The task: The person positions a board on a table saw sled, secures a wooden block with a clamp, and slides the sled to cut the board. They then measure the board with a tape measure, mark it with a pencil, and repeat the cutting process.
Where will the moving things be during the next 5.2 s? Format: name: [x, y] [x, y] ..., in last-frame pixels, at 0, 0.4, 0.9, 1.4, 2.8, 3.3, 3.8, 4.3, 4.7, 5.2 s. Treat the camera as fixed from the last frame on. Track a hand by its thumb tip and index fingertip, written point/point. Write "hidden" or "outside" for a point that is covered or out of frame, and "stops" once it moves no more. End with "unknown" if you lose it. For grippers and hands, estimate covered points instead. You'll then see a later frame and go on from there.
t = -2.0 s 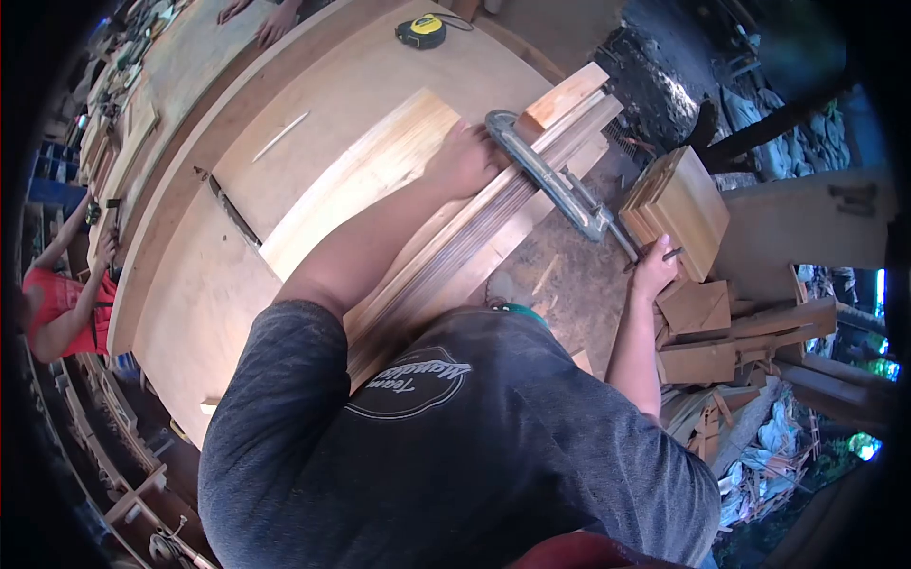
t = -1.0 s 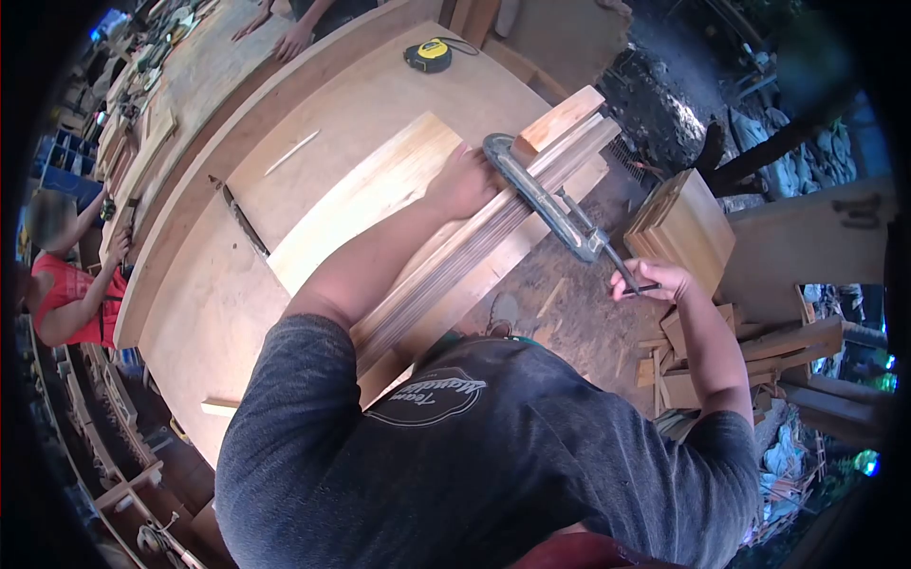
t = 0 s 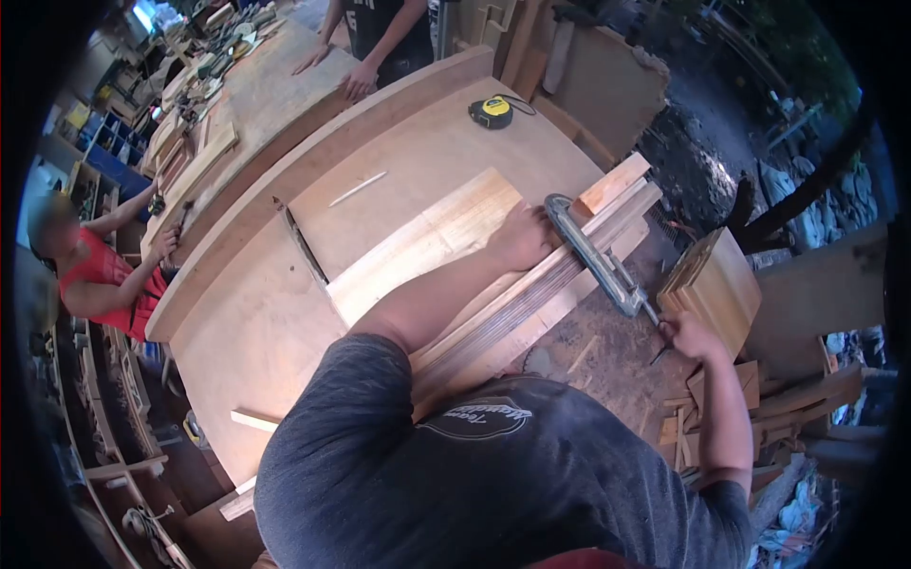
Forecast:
gray metal C-clamp: [595, 260] [591, 258] [592, 257] [601, 264] [591, 184] [461, 133] [444, 160] [445, 152] stops
wide pale wooden board: [424, 253] [425, 249] [426, 249] [425, 249] [433, 251] [431, 263] [434, 273] [445, 275] [433, 279] [437, 285]
left hand: [552, 238]/[556, 216] [552, 240]/[559, 217] [552, 240]/[558, 217] [548, 241]/[553, 218] [546, 242]/[551, 226] [543, 247]/[549, 224] [548, 248]/[553, 217] [340, 328]/[328, 330] [363, 329]/[362, 339] [372, 341]/[366, 346]
right hand: [661, 320]/[663, 321] [661, 327]/[661, 328] [653, 351]/[652, 336] [663, 336]/[657, 327] [680, 244]/[681, 236] [525, 102]/[529, 102] [503, 135]/[517, 142] [482, 155]/[471, 139] [459, 229]/[430, 208] [464, 230]/[433, 199]

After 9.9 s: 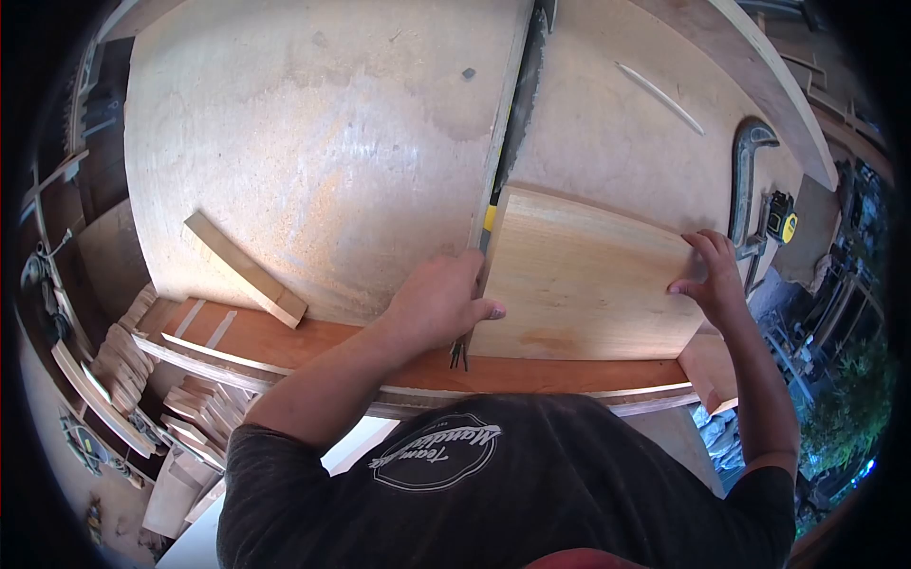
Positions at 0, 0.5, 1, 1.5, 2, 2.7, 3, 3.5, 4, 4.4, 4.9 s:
wide pale wooden board: [587, 279] [587, 278] [595, 290] [601, 296] [600, 305] [623, 282] [621, 279] [619, 283] [626, 292] [635, 306] [639, 318]
left hand: [495, 305]/[472, 280] [494, 305]/[472, 279] [493, 304]/[473, 273] [504, 303]/[494, 268] [555, 314]/[541, 278] [638, 290]/[676, 234] [636, 291]/[678, 226] [635, 292]/[675, 229] [656, 291]/[675, 271] [659, 330]/[657, 314] [662, 342]/[667, 327]
right hand: [674, 291]/[689, 233] [675, 290]/[688, 232] [677, 286]/[692, 235] [672, 278]/[695, 234] [668, 282]/[699, 239] [736, 372]/[732, 318] [732, 420]/[730, 372] [731, 413]/[728, 367] [735, 418]/[727, 367] [746, 385]/[723, 352] [747, 378]/[723, 351]

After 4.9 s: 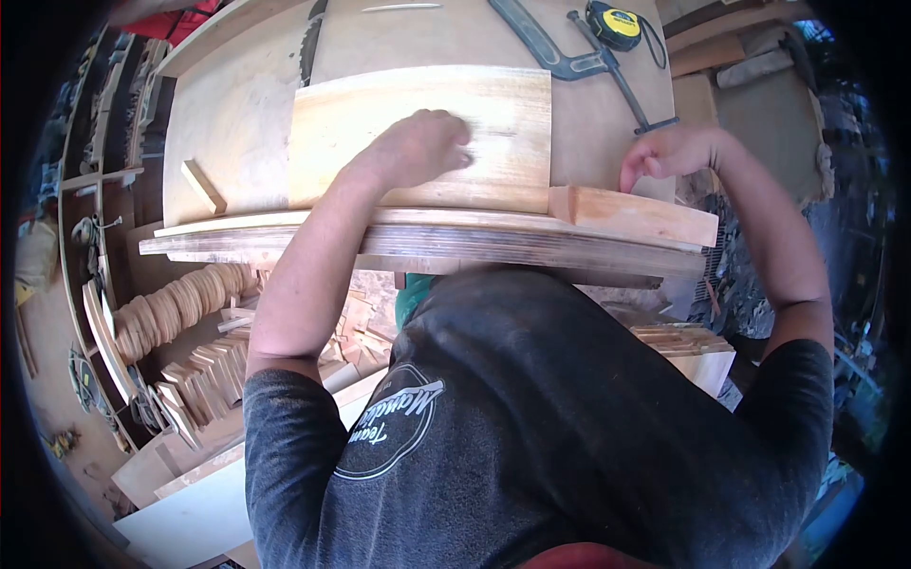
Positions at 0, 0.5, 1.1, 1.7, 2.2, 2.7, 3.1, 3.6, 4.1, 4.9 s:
gray metal C-clamp: [530, 33] [530, 33] [529, 33] outside [680, 266] [485, 285] [494, 270] [523, 262] [528, 263] [541, 260]
left hand: [460, 157]/[455, 138] [535, 188]/[575, 182] [536, 184]/[575, 182] [541, 184]/[569, 183] [539, 179]/[567, 185] [586, 172]/[588, 180] [605, 136]/[585, 171] [615, 154]/[595, 181] [606, 175]/[592, 191] [613, 159]/[598, 185]
right hand: [648, 167]/[629, 186] [633, 160]/[624, 176] [577, 81]/[567, 47] outside [632, 378]/[663, 367] [503, 367]/[502, 354] [521, 347]/[519, 333] [535, 338]/[533, 327] [534, 342]/[537, 328] [540, 343]/[546, 326]

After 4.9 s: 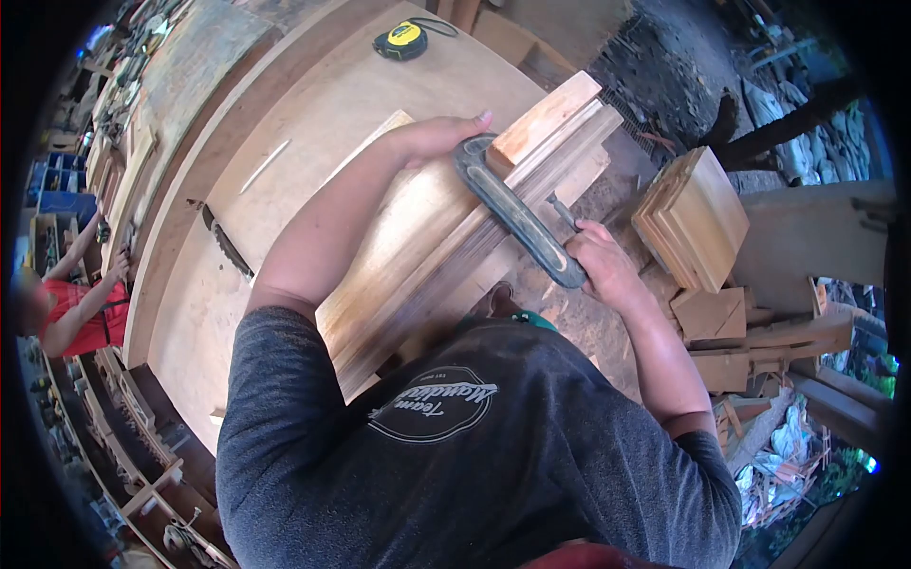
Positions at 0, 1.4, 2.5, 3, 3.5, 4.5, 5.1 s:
gray metal C-clamp: [520, 220] [527, 216] [527, 217] [541, 201] [550, 201] [517, 216] [523, 220]
left hand: [488, 115]/[499, 141] [481, 140]/[494, 143] [485, 139]/[494, 140] [492, 135]/[496, 142] [492, 135]/[496, 144] [489, 144]/[497, 142] [489, 147]/[496, 139]
right hand: [579, 270]/[569, 252] [598, 270]/[606, 242] [647, 290]/[626, 288] [649, 288]/[625, 288] [647, 291]/[630, 289] [650, 272]/[632, 274] [611, 331]/[630, 281]

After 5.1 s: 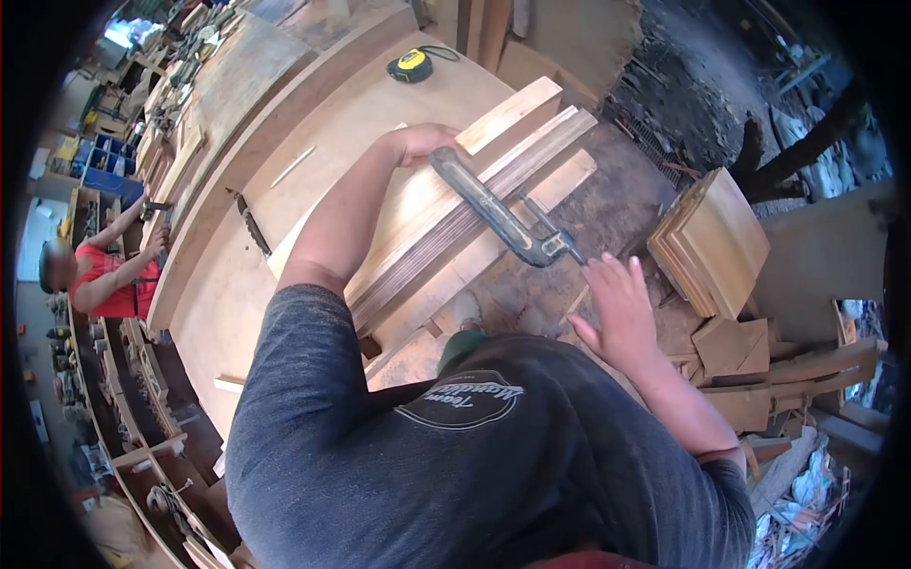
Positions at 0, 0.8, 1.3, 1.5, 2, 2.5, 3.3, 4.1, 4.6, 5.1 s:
gray metal C-clamp: [490, 209] [489, 210] [508, 213] [510, 219] [509, 226] [497, 220] [501, 225] [499, 218] [535, 203] [544, 182]
wide pale wooden board: [382, 220] [382, 220] [382, 220] [382, 220] [382, 220] [382, 220] [382, 220] [382, 220] [382, 220] [357, 235]
left hand: [468, 150]/[480, 145] [465, 152]/[479, 144] [466, 151]/[486, 147] [464, 152]/[487, 148] [466, 148]/[487, 146] [495, 149]/[481, 140] [486, 144]/[462, 145] [486, 147]/[463, 149] [494, 149]/[474, 145] [355, 209]/[324, 182]
right hand: [575, 317]/[589, 263] [592, 282]/[599, 269] [586, 284]/[600, 279] [586, 283]/[601, 279] [590, 296]/[607, 281] [598, 302]/[609, 283] [590, 304]/[594, 287] [592, 281]/[599, 279] [615, 267]/[612, 270] [624, 281]/[617, 273]

